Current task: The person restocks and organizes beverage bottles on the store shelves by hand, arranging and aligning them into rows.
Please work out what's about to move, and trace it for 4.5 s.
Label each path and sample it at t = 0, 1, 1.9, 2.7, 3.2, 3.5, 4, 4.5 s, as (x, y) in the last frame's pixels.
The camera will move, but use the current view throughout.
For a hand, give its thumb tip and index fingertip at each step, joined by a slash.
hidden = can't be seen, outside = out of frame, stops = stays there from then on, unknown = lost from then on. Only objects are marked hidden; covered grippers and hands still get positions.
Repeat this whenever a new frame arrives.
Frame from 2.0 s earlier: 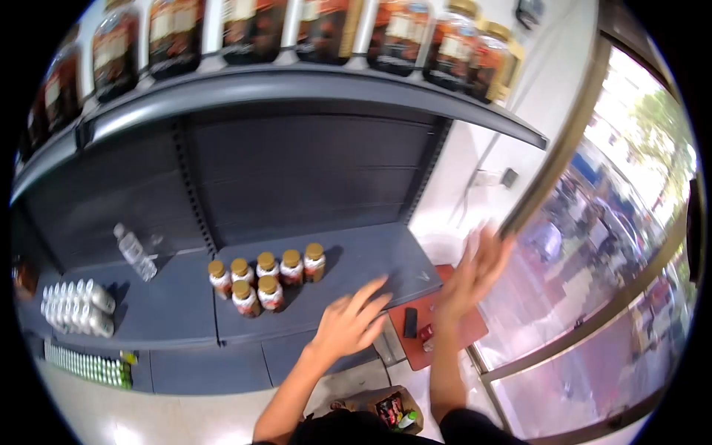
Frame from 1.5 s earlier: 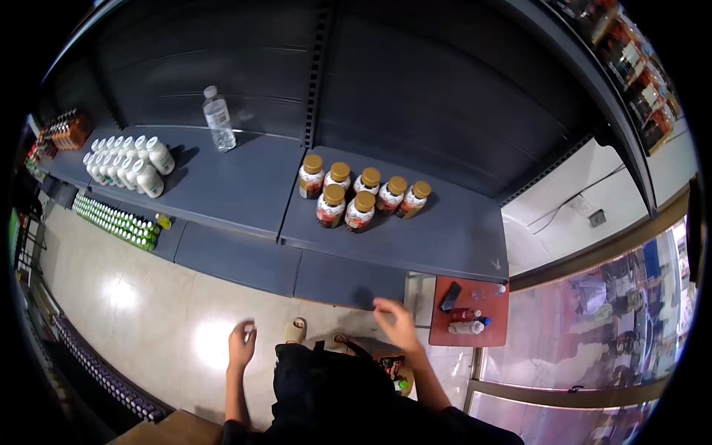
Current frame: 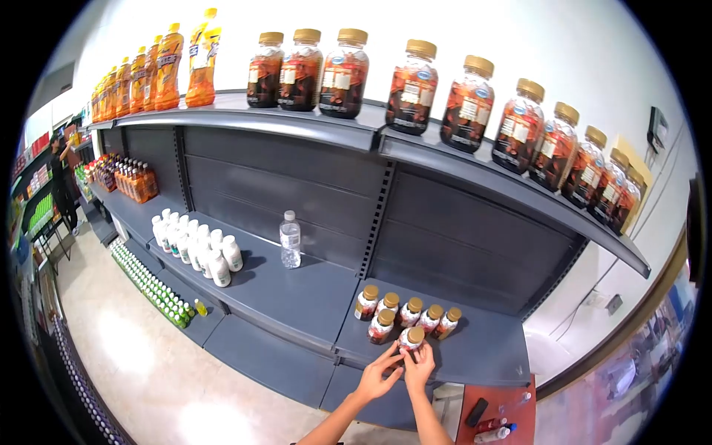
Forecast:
gold-capped dark coffee bottle: (411, 340) (630, 327) (642, 226) (635, 215) stops
gold-capped dark coffee bottle: (413, 89) (413, 89) (413, 89) (413, 89) (413, 89) (413, 89) (395, 89) (394, 91)
left hand: (401, 368)/(403, 354) (581, 357)/(597, 341) (605, 319)/(615, 293) (338, 288)/(346, 266) (333, 110)/(341, 76) (345, 162)/(360, 136) (349, 170)/(365, 135) (350, 173)/(368, 134)
right hand: (403, 352)/(419, 339) (608, 332)/(629, 323) (633, 229)/(637, 223) (502, 279)/(510, 253) (394, 43)/(416, 30) (393, 60)/(415, 55) (378, 53)/(403, 58) (383, 65)/(409, 62)

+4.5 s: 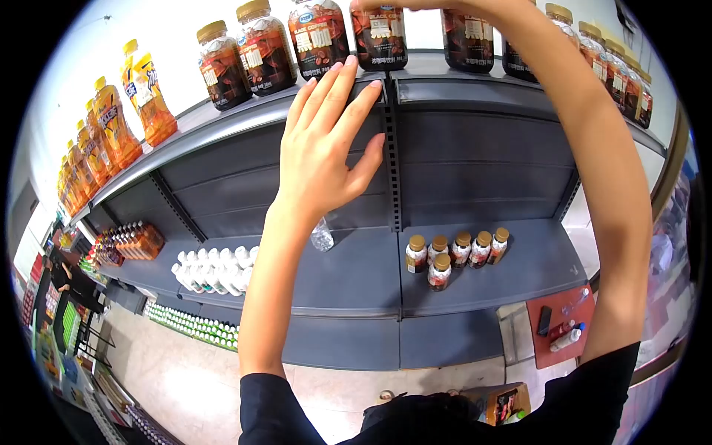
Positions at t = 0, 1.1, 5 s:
gold-capped dark coffee bottle: (379, 31) (384, 30) (403, 25)
left hand: (371, 135)/(378, 84) (330, 93)/(314, 46) unknown

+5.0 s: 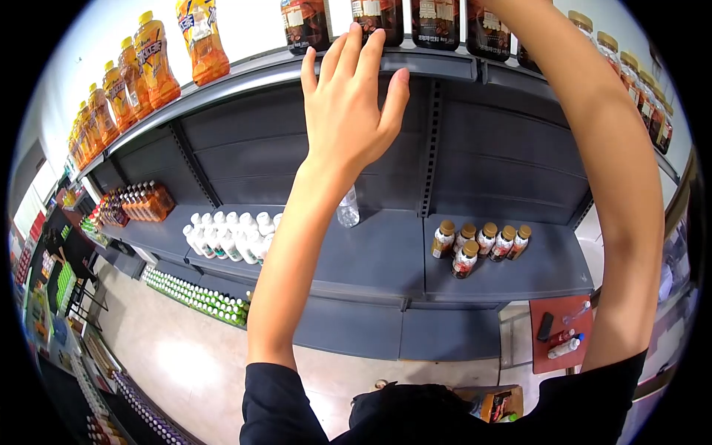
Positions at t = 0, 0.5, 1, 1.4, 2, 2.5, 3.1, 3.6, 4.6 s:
gold-capped dark coffee bottle: (305, 22) (311, 17) (317, 11) (323, 5) stops
gold-capped dark coffee bottle: (465, 258) (465, 258) (465, 258) (465, 258) (465, 258) (465, 258) (464, 261) (527, 325) (643, 278)

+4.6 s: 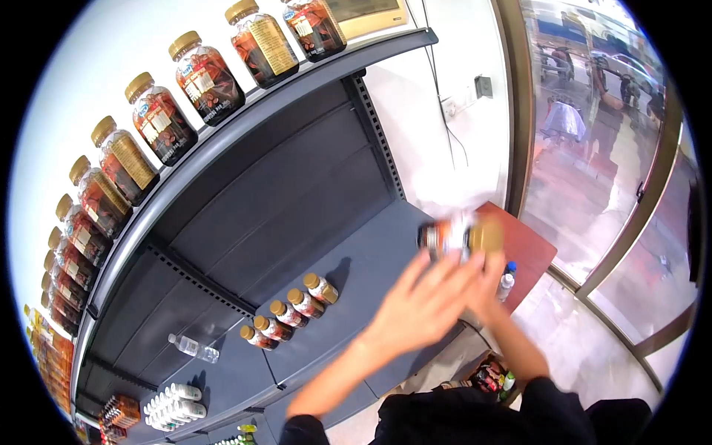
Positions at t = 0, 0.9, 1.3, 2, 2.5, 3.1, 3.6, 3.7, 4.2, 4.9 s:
gold-capped dark coffee bottle: (459, 237) (357, 15) stops
left hand: (448, 304)/(474, 281) (412, 99)/(393, 43) (413, 136)/(419, 92) (367, 386)/(359, 377) (415, 376)/(402, 360) (381, 356)/(378, 346) (355, 355)/(349, 342) (342, 348)/(336, 336) (333, 325)/(322, 308) (340, 326)/(332, 310)
right hand: (451, 258)/(462, 227) (343, 9)/(367, 13) (375, 22)/(395, 2) (471, 358)/(475, 353) (399, 380)/(396, 376) (382, 343)/(373, 334) (370, 332)/(368, 327) (358, 322)/(357, 316) (321, 302)/(328, 274) (327, 302)/(333, 281)

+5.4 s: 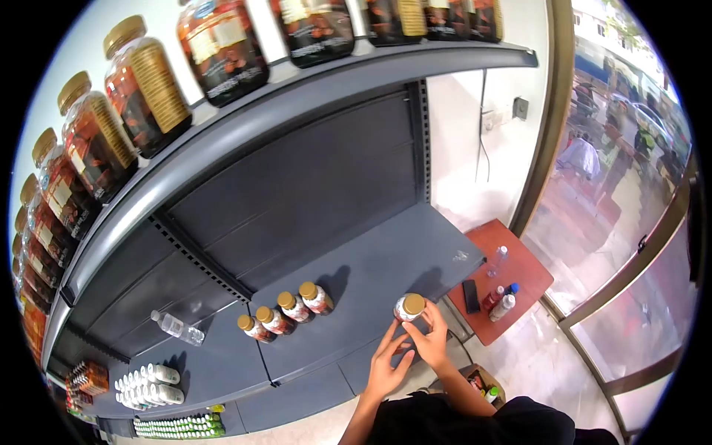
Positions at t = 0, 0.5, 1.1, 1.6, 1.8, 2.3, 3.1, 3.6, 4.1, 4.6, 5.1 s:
gold-capped dark coffee bottle: (409, 308) (484, 291) (561, 50) (505, 8) (499, 12) hidden hidden hidden hidden hidden hidden
left hand: (411, 351)/(408, 331) (476, 340)/(477, 318) (554, 161)/(555, 118) (526, 111)/(512, 81) (526, 108)/(512, 83) (423, 389)/(422, 384) (425, 405)/(421, 395) (353, 417)/(349, 409) (313, 418)/(312, 410) (276, 431)/(275, 425) (269, 439)/(269, 434)
right hand: (405, 323)/(419, 299) (476, 308)/(496, 284) (574, 67)/(572, 51) (502, 13)/(510, 14) (510, 18)/(524, 14) (466, 372)/(467, 370) (430, 365)/(430, 367) (382, 402)/(380, 400) (300, 398)/(297, 392) (230, 347)/(222, 331) (237, 344)/(224, 332)

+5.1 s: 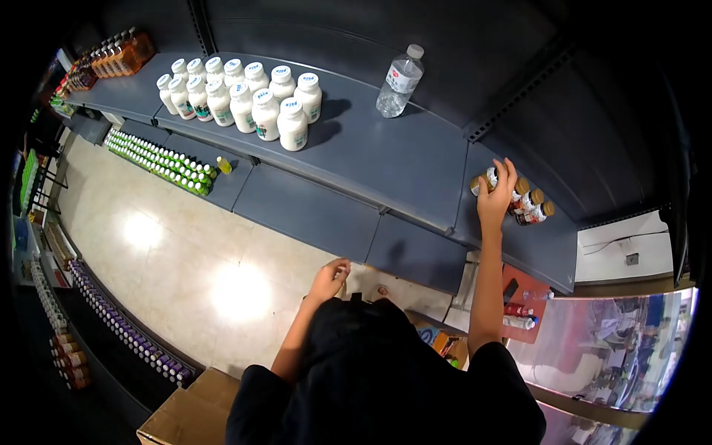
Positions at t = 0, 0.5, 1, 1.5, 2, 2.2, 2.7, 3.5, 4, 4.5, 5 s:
gold-capped dark coffee bottle: (486, 181) (438, 183) (434, 183) (463, 199) (472, 214) (473, 210) (471, 206) (470, 210) stops
left hand: (349, 267)/(350, 261) (424, 201)/(421, 168) (425, 200)/(428, 170) (462, 213)/(465, 184) (472, 235)/(475, 206) (479, 235)/(475, 202) (472, 232)/(472, 202) (472, 235)/(476, 204) (482, 233)/(479, 203) (483, 181)/(481, 169) (488, 191)/(487, 178)
right hand: (484, 178)/(494, 161) (428, 189)/(451, 161) (418, 193)/(441, 171) (454, 204)/(479, 184) (470, 227)/(497, 212) (472, 229)/(497, 216) (473, 229)/(494, 216) (473, 232)/(494, 216) (506, 218)/(517, 209) (497, 204)/(521, 200) (492, 201)/(507, 194)

